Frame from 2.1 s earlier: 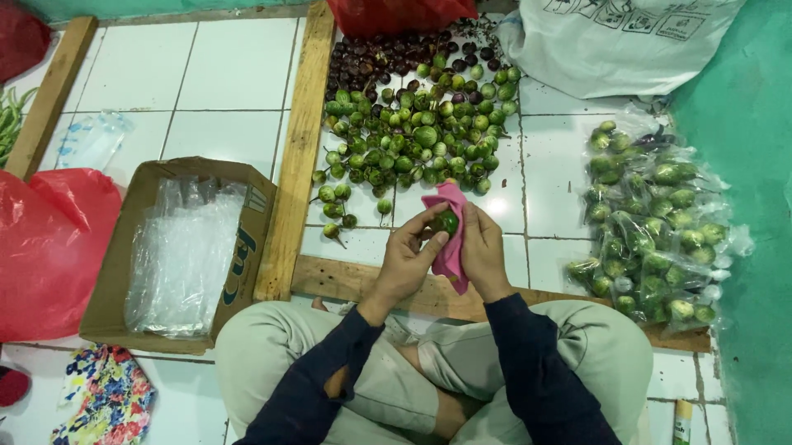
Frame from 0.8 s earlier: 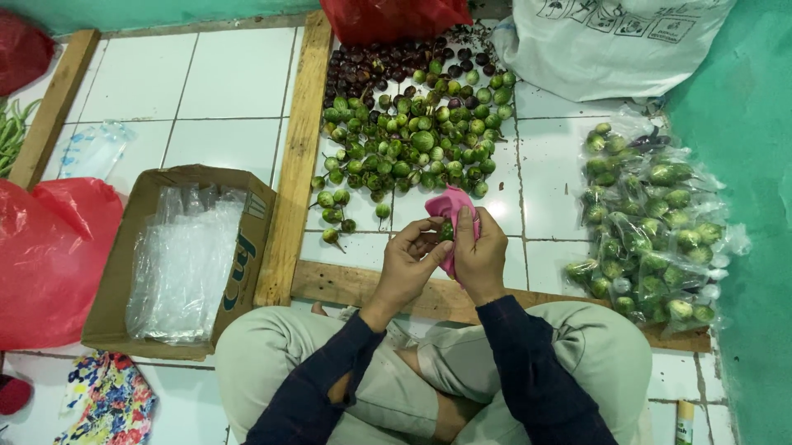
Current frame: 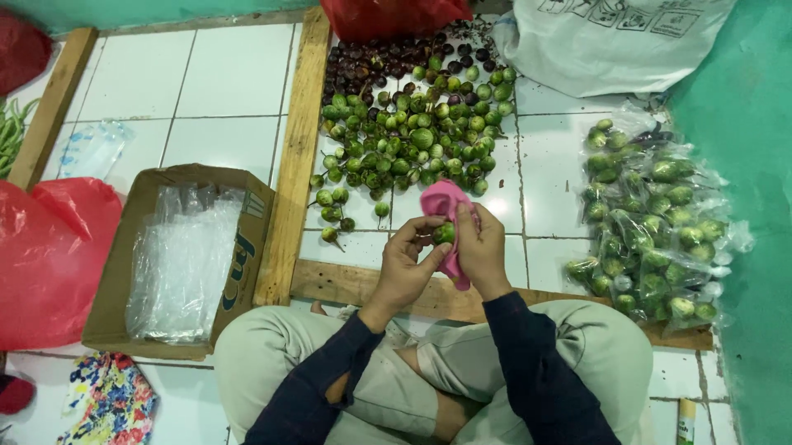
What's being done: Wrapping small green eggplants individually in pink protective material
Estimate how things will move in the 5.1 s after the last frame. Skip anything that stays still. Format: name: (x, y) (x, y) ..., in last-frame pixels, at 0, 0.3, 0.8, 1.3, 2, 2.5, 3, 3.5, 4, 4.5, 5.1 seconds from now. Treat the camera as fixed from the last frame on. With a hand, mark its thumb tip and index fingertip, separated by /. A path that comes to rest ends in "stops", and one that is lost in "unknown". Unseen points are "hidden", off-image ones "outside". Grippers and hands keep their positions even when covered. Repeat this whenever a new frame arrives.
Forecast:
pink cloth with patterned side: (448, 220) (422, 229) (422, 237) (428, 250) (450, 283) (458, 293) (448, 297) (447, 295) (460, 298) (489, 312) (469, 214)
round green eggplant with stem: (444, 232) (431, 237) (412, 243) (419, 238) (442, 265) (447, 278) (438, 281) (441, 280) (445, 279) (450, 277) (423, 204)
left hand: (452, 245)/(444, 221) (409, 215)/(423, 213) (407, 220)/(419, 216) (409, 228)/(422, 224) (437, 272)/(437, 245) (446, 292)/(444, 261) (443, 293)/(439, 265) (439, 287)/(440, 264) (448, 310)/(456, 291) (449, 280)/(457, 256) (416, 184)/(438, 191)
right hand: (460, 206)/(448, 218) (419, 233)/(423, 206) (427, 233)/(421, 213) (430, 226)/(424, 216) (465, 242)/(451, 242) (470, 261)/(457, 265) (460, 276)/(444, 270) (450, 287)/(449, 266) (447, 290)/(457, 276) (484, 294)/(484, 277) (461, 195)/(465, 181)

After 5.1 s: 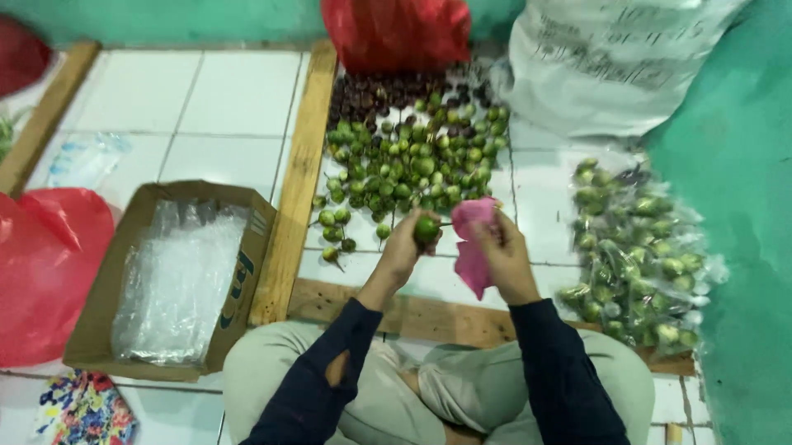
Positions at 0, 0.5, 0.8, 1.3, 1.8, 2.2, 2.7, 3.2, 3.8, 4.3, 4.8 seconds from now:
pink cloth with patterned side: (474, 241) (481, 233) (445, 229) (443, 235) (455, 242) (444, 245) (449, 256) (459, 252) (434, 231) (461, 237) (457, 225)
round green eggplant with stem: (426, 230) (410, 213) (417, 219) (431, 231) (422, 221) (429, 227) (437, 236) (447, 246) (446, 238) (445, 232) (444, 226)
left hand: (420, 210)/(440, 218) (404, 199)/(417, 196) (424, 208)/(443, 208) (423, 213)/(442, 216) (412, 209)/(422, 207) (435, 222)/(452, 238) (441, 218)/(452, 204) (437, 224)/(451, 204) (414, 216)/(423, 201) (450, 247)/(445, 218) (445, 247)/(450, 214)
right hand: (467, 223)/(470, 210) (468, 228)/(471, 225) (446, 236)/(441, 213) (444, 224)/(442, 210) (452, 228)/(449, 214) (456, 221)/(443, 217) (450, 222)/(449, 230) (460, 214)/(460, 230) (433, 228)/(430, 228) (463, 212)/(455, 229) (442, 225)/(447, 215)

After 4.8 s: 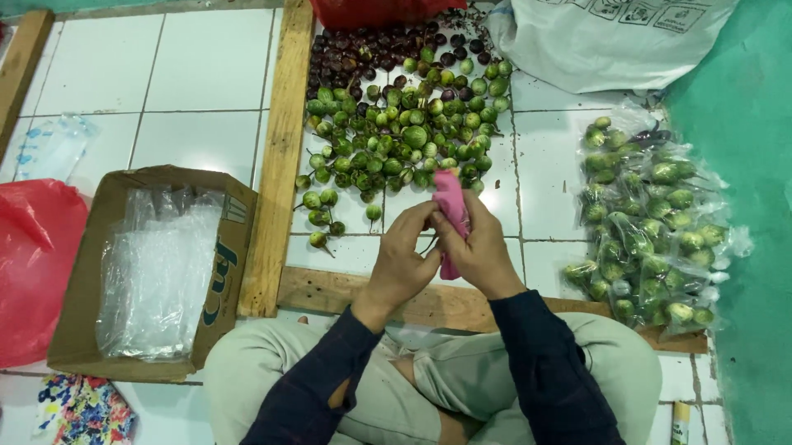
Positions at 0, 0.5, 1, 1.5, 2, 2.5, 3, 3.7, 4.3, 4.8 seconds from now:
pink cloth with patterned side: (450, 215) (469, 207) (471, 212) (460, 221) (446, 223) (416, 241) (424, 241) (511, 241) (510, 266) (500, 256)
round green eggplant with stem: (436, 217) (433, 211) (437, 226) (442, 234) (418, 224) hidden hidden (419, 263) (410, 275) (410, 275)
left hand: (437, 240)/(442, 204) (434, 221)/(430, 189) (445, 237)/(443, 208) (437, 220)/(455, 226) (409, 203)/(428, 210) (406, 187)/(423, 220) (407, 200)/(424, 243) (436, 266)/(408, 256) (402, 245)/(380, 241) (392, 227)/(376, 218)
right hand: (433, 217)/(439, 204) (456, 209)/(464, 191) (450, 205)/(455, 210) (444, 217)/(450, 216) (451, 216)/(431, 204) (413, 237)/(405, 217) (419, 234)/(418, 228) (534, 211)/(518, 203) (527, 237)/(504, 226) (531, 231)/(507, 218)

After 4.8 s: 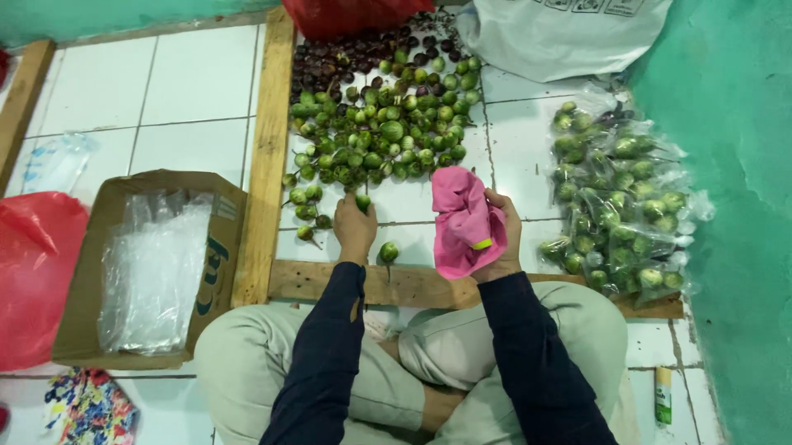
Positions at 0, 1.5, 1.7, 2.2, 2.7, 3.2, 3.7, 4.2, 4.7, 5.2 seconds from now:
pink cloth with patterned side: (467, 222) (433, 210) (434, 204) (424, 212) (441, 205) (401, 229) (401, 235) (401, 237) (415, 222) (422, 222)
small green eggplant with stem: (363, 201) (420, 210) (416, 203) (402, 208) (414, 212) hidden hidden hidden (406, 212) (412, 210)
left hand: (370, 208)/(355, 202) (415, 217)/(412, 194) (406, 210)/(405, 188) (409, 215)/(401, 192) (415, 223)/(409, 199) (384, 203)/(401, 209) (381, 202)/(398, 218) (385, 204)/(393, 226) (393, 200)/(406, 211) (414, 208)/(419, 209)
right hand: (494, 196)/(471, 187) (431, 188)/(428, 204) (444, 175)/(421, 181) (409, 203)/(420, 193) (427, 197)/(438, 186) (400, 209)/(402, 207) (397, 215)/(406, 216) (384, 227)/(396, 225) (418, 195)/(412, 214) (427, 196)/(425, 201)

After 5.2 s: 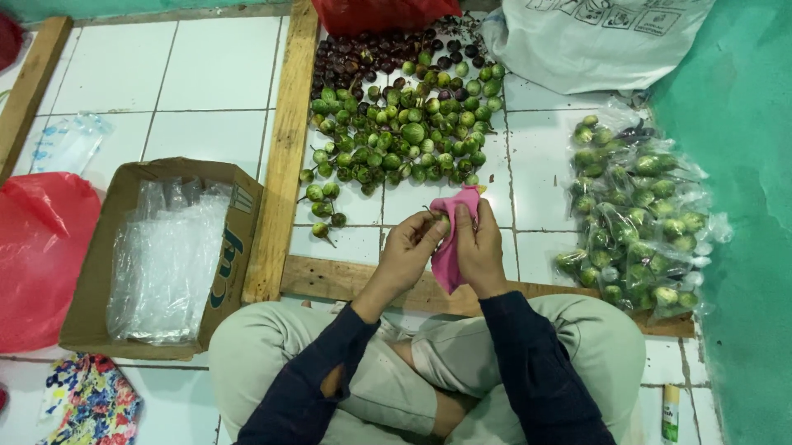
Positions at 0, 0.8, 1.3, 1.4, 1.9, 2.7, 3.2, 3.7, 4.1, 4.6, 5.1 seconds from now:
pink cloth with patterned side: (453, 235) (465, 224) (448, 233) (439, 236) (447, 236) (464, 220) (459, 230) (427, 245) (490, 222) (486, 243) (447, 273)
small green eggplant with stem: (439, 220) (435, 228) (437, 224) (438, 223) (440, 219) (425, 228) (440, 240) (437, 237) (435, 235) (426, 262) (426, 263)
left hand: (447, 220)/(451, 221) (436, 225)/(435, 228) (431, 222)/(442, 232) (427, 219)/(440, 227) (435, 223)/(440, 210) (432, 235)/(430, 219) (448, 244)/(448, 234) (422, 227)/(432, 224) (438, 244)/(432, 230) (425, 273)/(428, 256) (442, 261)/(440, 268)
right hand: (462, 209)/(457, 213) (474, 207)/(481, 192) (455, 215)/(449, 219) (440, 226)/(455, 219) (466, 213)/(454, 215) (451, 219)/(479, 195) (449, 222)/(448, 219) (424, 228)/(433, 224) (481, 200)/(501, 195) (480, 235)/(520, 214) (443, 265)/(464, 237)

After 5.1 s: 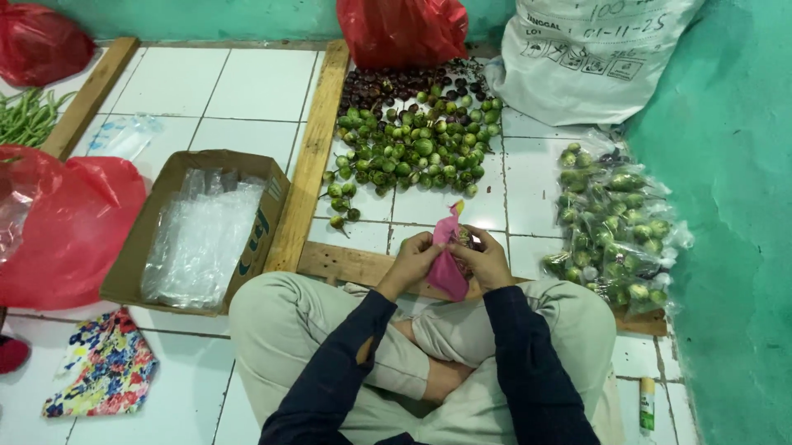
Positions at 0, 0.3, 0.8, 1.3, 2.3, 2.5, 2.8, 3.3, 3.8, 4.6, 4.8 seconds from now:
pink cloth with patterned side: (448, 255) (437, 268) (484, 250) (471, 236) (470, 197) (471, 197) (479, 191) (461, 209) (447, 207) (452, 193) (445, 196)
small green eggplant: hidden hidden hidden hidden hidden hidden hidden (445, 199) (425, 204) stops
left hand: (444, 244)/(441, 251) (430, 236)/(432, 244) (376, 227)/(383, 231) (407, 247)/(409, 247) (419, 194)/(428, 173) (423, 188)/(426, 174) (450, 178)/(438, 163) (461, 211)/(458, 199) (439, 209)/(433, 185) (434, 197)/(433, 186) (439, 205)/(424, 174)
right hand: (445, 245)/(464, 226) (437, 256)/(440, 254) (503, 221)/(497, 227) (482, 223)/(477, 223) (476, 180)/(477, 183) (476, 179)/(477, 184) (483, 175)/(483, 177) (457, 178)/(457, 201) (437, 189)/(436, 188) (450, 173)/(447, 185) (425, 202)/(441, 191)

